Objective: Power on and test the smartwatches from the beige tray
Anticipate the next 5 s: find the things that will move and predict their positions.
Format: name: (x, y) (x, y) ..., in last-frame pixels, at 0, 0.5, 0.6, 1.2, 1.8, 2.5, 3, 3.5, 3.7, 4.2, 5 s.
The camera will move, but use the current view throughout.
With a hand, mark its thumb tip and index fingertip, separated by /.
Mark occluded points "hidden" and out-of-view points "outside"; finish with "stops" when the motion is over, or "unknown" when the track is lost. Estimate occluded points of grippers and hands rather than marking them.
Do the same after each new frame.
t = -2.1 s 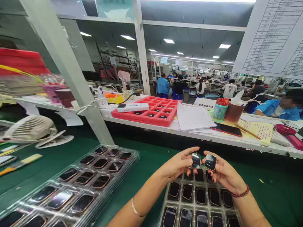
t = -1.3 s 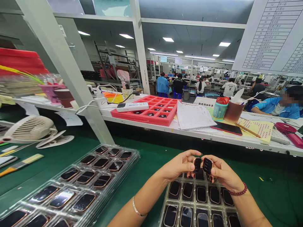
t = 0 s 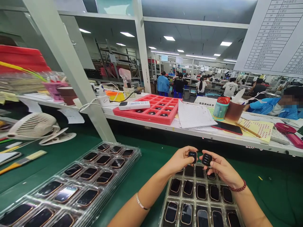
rose-gold smartwatch: (192, 157) (191, 170) hidden hidden hidden (191, 171) stops
rose-gold smartwatch: (207, 160) (212, 160) (212, 161) (211, 161) (209, 159) (200, 172) hidden hidden hidden hidden hidden
rose-gold smartwatch: hidden (211, 174) (211, 174) (211, 174) (211, 174) (212, 174) (212, 174) (200, 171) (200, 173) (204, 176) (203, 183)
rose-gold smartwatch: hidden hidden hidden hidden hidden hidden (222, 174) (210, 174) (211, 173) (210, 175) (212, 178)
left hand: (195, 160)/(198, 151) (191, 165)/(193, 165) (192, 166)/(193, 165) (193, 174)/(192, 168) (193, 179)/(192, 168) (193, 178)/(193, 168) (215, 176)/(213, 169) (201, 167)/(204, 161) (199, 169)/(199, 159) (201, 173)/(202, 164) (201, 178)/(204, 172)
right hand: (209, 163)/(203, 152) (217, 164)/(208, 153) (217, 164)/(209, 153) (216, 164)/(207, 154) (213, 161)/(207, 152) (201, 161)/(200, 163) (223, 172)/(225, 174) (214, 172)/(208, 167) (215, 173)/(208, 165) (214, 175)/(207, 169) (211, 179)/(207, 171)

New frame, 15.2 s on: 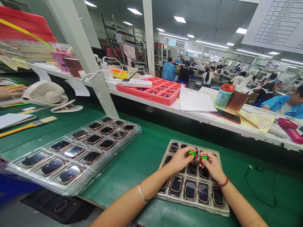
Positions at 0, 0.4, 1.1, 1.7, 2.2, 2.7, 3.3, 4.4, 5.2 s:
left hand: (194, 157)/(197, 153) (193, 157)/(197, 150) (193, 160)/(197, 148) (192, 159)/(197, 149) (192, 157)/(197, 149) (195, 160)/(195, 146) (193, 152)/(194, 147) (194, 160)/(198, 151) (193, 160)/(197, 151)
right hand: (202, 159)/(199, 155) (201, 160)/(200, 156) (200, 161)/(199, 153) (201, 161)/(199, 153) (202, 160)/(199, 153) (202, 160)/(203, 146) (206, 155)/(203, 149) (200, 161)/(199, 154) (200, 162)/(199, 155)

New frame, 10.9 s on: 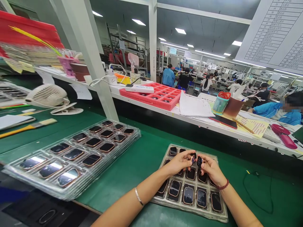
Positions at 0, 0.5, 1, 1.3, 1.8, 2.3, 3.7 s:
rose-gold smartwatch: (193, 158) (193, 159) (193, 159) (192, 158) (189, 158) (201, 159) hidden
rose-gold smartwatch: (199, 161) (199, 162) (198, 162) (199, 160) (202, 161) (213, 159) hidden
left hand: (194, 163)/(196, 152) (194, 165)/(196, 155) (195, 165)/(196, 156) (193, 162)/(194, 155) (191, 162)/(193, 156) (204, 154)/(203, 156) (189, 156)/(189, 151)
right hand: (201, 165)/(198, 156) (201, 166)/(197, 156) (200, 166)/(197, 157) (201, 164)/(198, 154) (202, 161)/(199, 156) (214, 155)/(212, 158) (203, 159)/(199, 151)

